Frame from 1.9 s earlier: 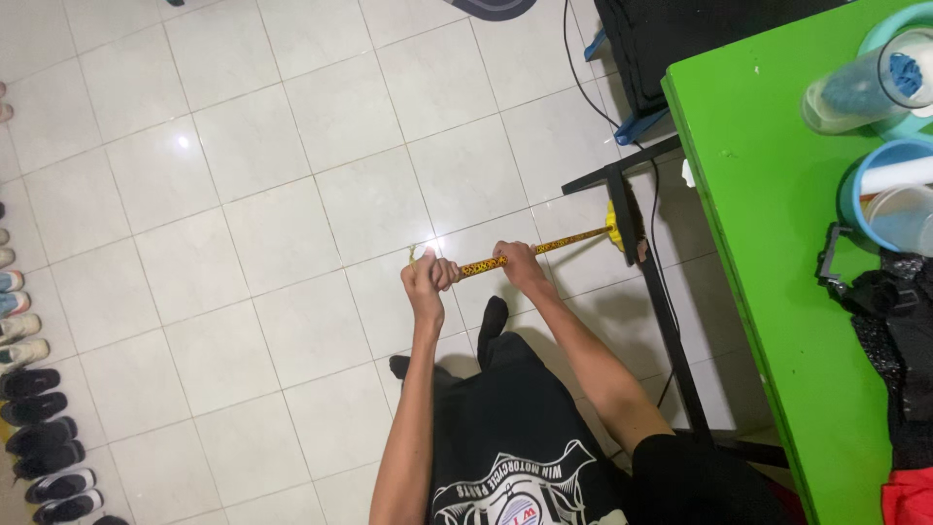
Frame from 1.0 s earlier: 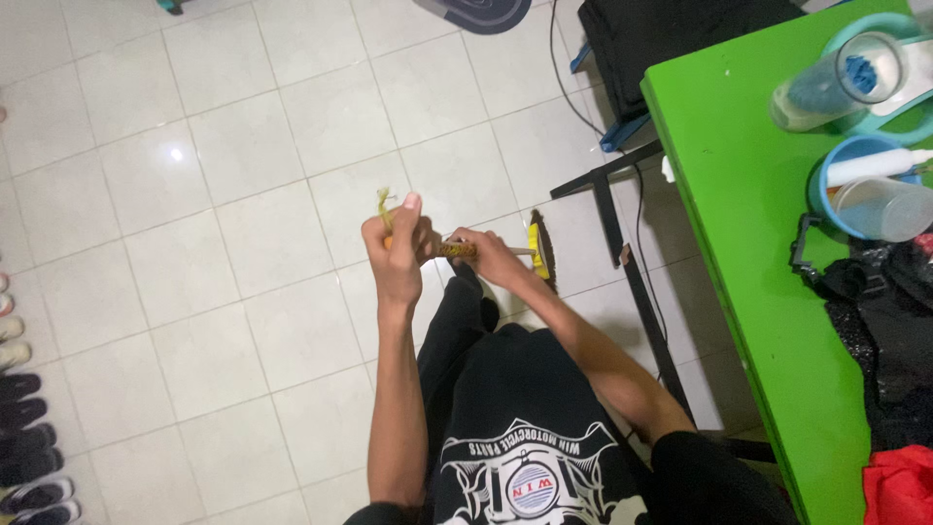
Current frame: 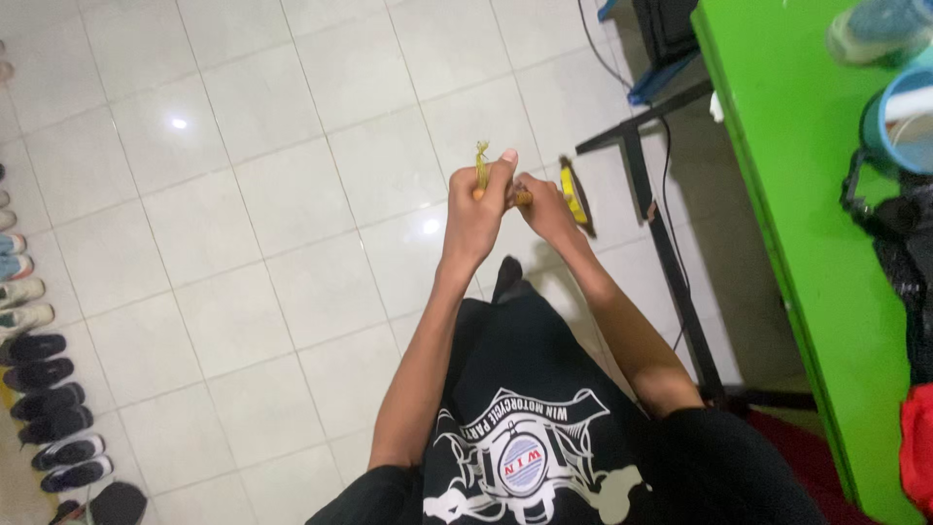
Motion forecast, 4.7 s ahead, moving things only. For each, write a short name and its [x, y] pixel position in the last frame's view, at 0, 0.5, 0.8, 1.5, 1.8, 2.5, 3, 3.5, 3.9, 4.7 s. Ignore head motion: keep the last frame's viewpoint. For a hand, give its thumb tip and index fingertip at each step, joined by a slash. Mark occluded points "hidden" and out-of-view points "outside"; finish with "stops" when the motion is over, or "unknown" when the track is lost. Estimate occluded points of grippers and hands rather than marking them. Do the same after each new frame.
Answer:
yellow broom with patterned handle: [525, 197] [476, 232] [438, 255] [504, 308] [537, 299] [529, 238] [486, 176] [448, 110] [498, 80] [503, 49]
left hand: [508, 155]/[496, 206] [461, 216]/[444, 262] [407, 235]/[409, 280] [458, 272]/[437, 309] [509, 253]/[486, 287] [550, 177]/[520, 211] [495, 90]/[462, 119] outside/[412, 15] outside/[452, 6] outside/[471, 6]
right hand: [518, 197]/[515, 191] [460, 234]/[461, 228] [441, 253]/[438, 244] [507, 308]/[505, 298] [541, 305]/[544, 291] [528, 244]/[528, 231] [497, 198]/[499, 188] [466, 143]/[471, 136] [502, 134]/[510, 130] [501, 95]/[506, 102]

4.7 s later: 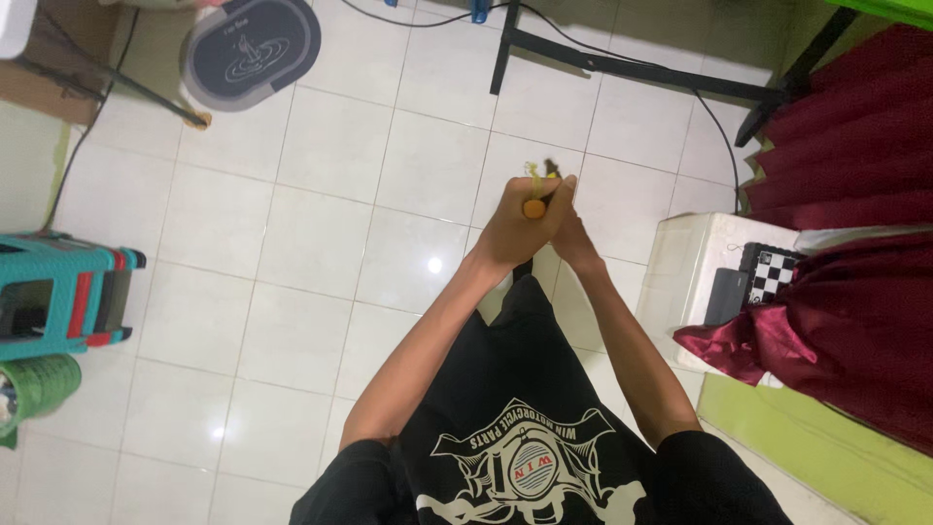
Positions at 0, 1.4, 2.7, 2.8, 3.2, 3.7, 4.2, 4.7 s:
yellow broom with patterned handle: [542, 193] [580, 201] [578, 271] [592, 290] [596, 340] [601, 379] [629, 330] [624, 341]
left hand: [574, 188]/[558, 224] [580, 187]/[580, 218] [601, 292]/[615, 307] [614, 308]/[625, 333] [621, 377]/[630, 406] [635, 431]/[648, 455] [686, 404]/[692, 412] [689, 400]/[698, 414]
right hand: [538, 206]/[537, 202] [575, 208]/[575, 196] [563, 264]/[551, 257] [568, 278]/[554, 271] [571, 320]/[561, 315] [574, 345]/[559, 341] [600, 297]/[588, 290] [597, 321]/[581, 310]

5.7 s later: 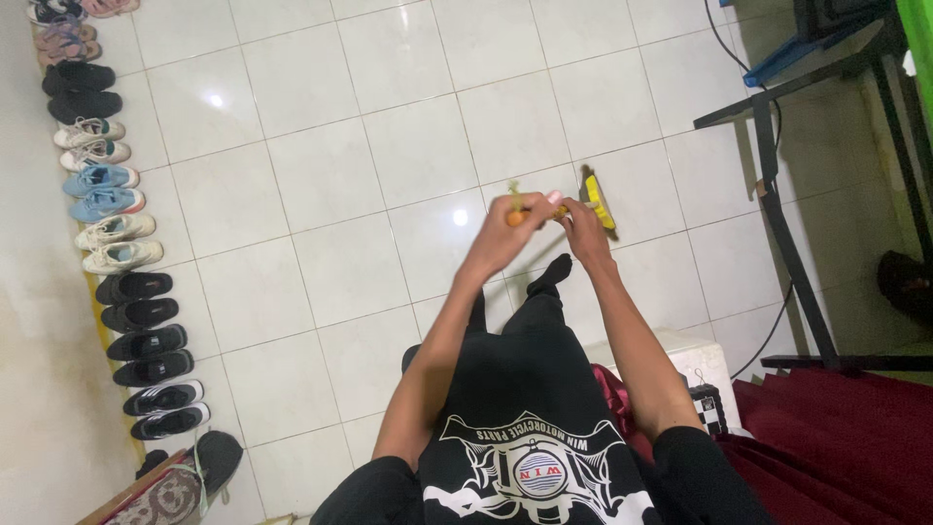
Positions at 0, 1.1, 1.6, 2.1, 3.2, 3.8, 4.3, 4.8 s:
yellow broom with patterned handle: [561, 211] [472, 222] [548, 228] [584, 251] [523, 160] [642, 184] [670, 163] [683, 154]
left hand: [555, 194]/[538, 228] [471, 185]/[451, 242] [541, 200]/[511, 243] [588, 222]/[556, 256] [520, 86]/[480, 126] [695, 109]/[645, 127] [769, 65]/[713, 70] [785, 53]/[731, 62]
right hand: [562, 219]/[560, 202] [476, 236]/[476, 224] [549, 238]/[551, 224] [582, 258]/[583, 247] [517, 189]/[524, 180] [622, 216]/[633, 210] [634, 192]/[650, 201] [648, 185]/[661, 194]

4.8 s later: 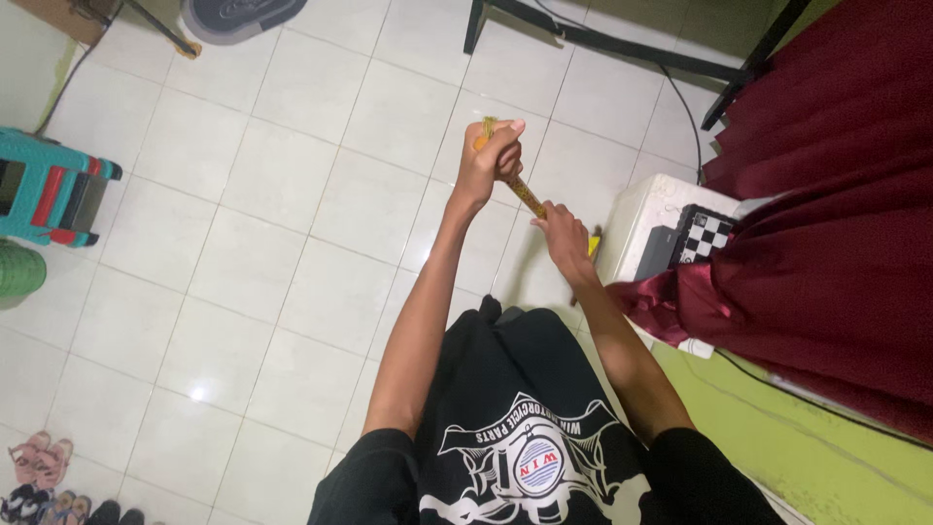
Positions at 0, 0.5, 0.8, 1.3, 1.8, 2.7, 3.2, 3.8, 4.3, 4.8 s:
yellow broom with patterned handle: [532, 203] [517, 169] [491, 175] [440, 185] [439, 202] [476, 253] [429, 221] [394, 206] [460, 206] [411, 187]
left hand: [519, 123]/[493, 157] [505, 72]/[480, 106] [479, 89]/[454, 121] [424, 110]/[392, 144] [413, 110]/[381, 143] [470, 193]/[434, 215] [411, 153]/[381, 186] [367, 124]/[340, 162] [430, 187]/[400, 212] [400, 152]/[364, 180]
right hand: [531, 220]/[545, 213] [518, 193]/[528, 187] [502, 198]/[509, 186] [456, 208]/[462, 192] [452, 226]/[464, 215] [486, 263]/[495, 261] [442, 237]/[452, 231] [415, 223]/[422, 221] [476, 225]/[485, 224] [426, 193]/[432, 191]

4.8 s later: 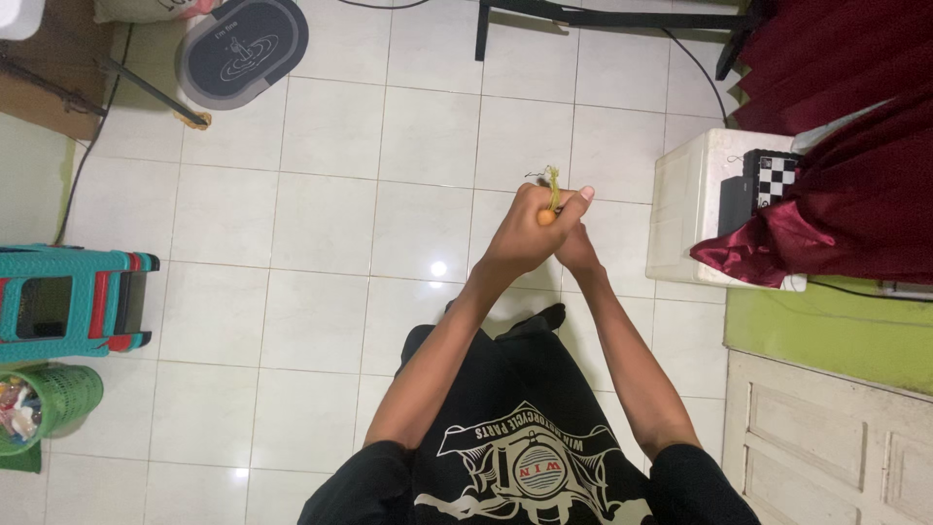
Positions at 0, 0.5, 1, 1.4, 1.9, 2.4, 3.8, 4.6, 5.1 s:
yellow broom with patterned handle: [551, 216] [536, 225] [551, 257] [605, 291] [632, 314] [705, 329] [764, 323] [767, 371] [774, 373]
left hand: [590, 192]/[548, 228] [584, 198]/[530, 236] [599, 224]/[549, 266] [621, 266]/[591, 307] [623, 290]/[600, 324] [703, 309]/[667, 331] [813, 293]/[779, 323] [829, 365]/[797, 396] [871, 368]/[832, 404]
right hand: [539, 215]/[538, 210] [507, 241]/[510, 220] [555, 272]/[558, 271] [593, 300]/[602, 288] [622, 325]/[630, 313] [684, 330]/[692, 323] [726, 316]/[732, 305] [722, 348]/[726, 337] [717, 348]/[720, 339]

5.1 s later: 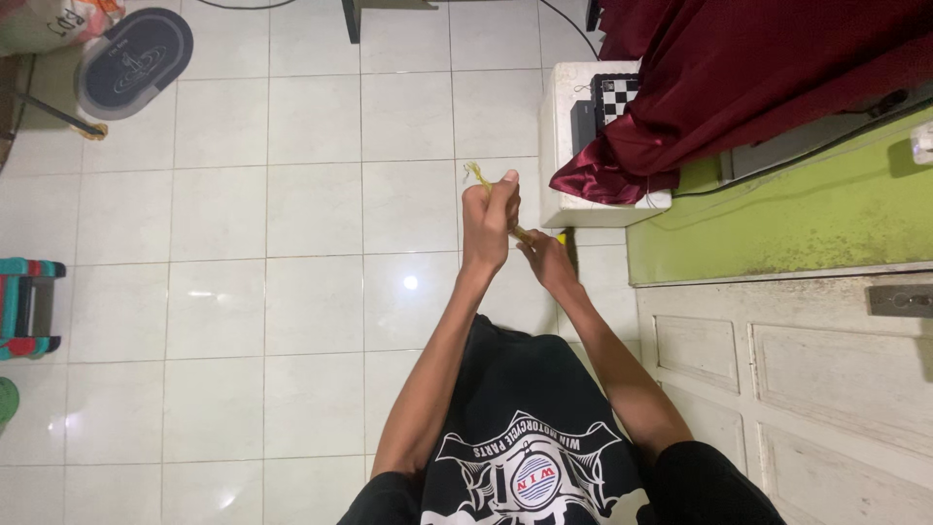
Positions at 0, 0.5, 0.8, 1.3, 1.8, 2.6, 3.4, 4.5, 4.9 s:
yellow broom with patterned handle: [525, 238] [591, 145] [627, 138] [602, 155] [533, 173] [538, 181] [490, 186] [447, 150] [427, 139]
left hand: [510, 174]/[495, 218] [598, 40]/[585, 93] [634, 44]/[620, 92] [649, 82]/[616, 128] [571, 86]/[532, 136] [552, 78]/[527, 130] [498, 76]/[472, 137] [407, 37]/[398, 98] [391, 14]/[378, 75]
right hand: [520, 246]/[524, 239] [576, 179]/[582, 174] [612, 167]/[613, 161] [588, 180]/[586, 176] [528, 192]/[528, 192] [534, 205]/[543, 204] [491, 200]/[488, 198] [446, 176]/[450, 173] [433, 161]/[434, 160]

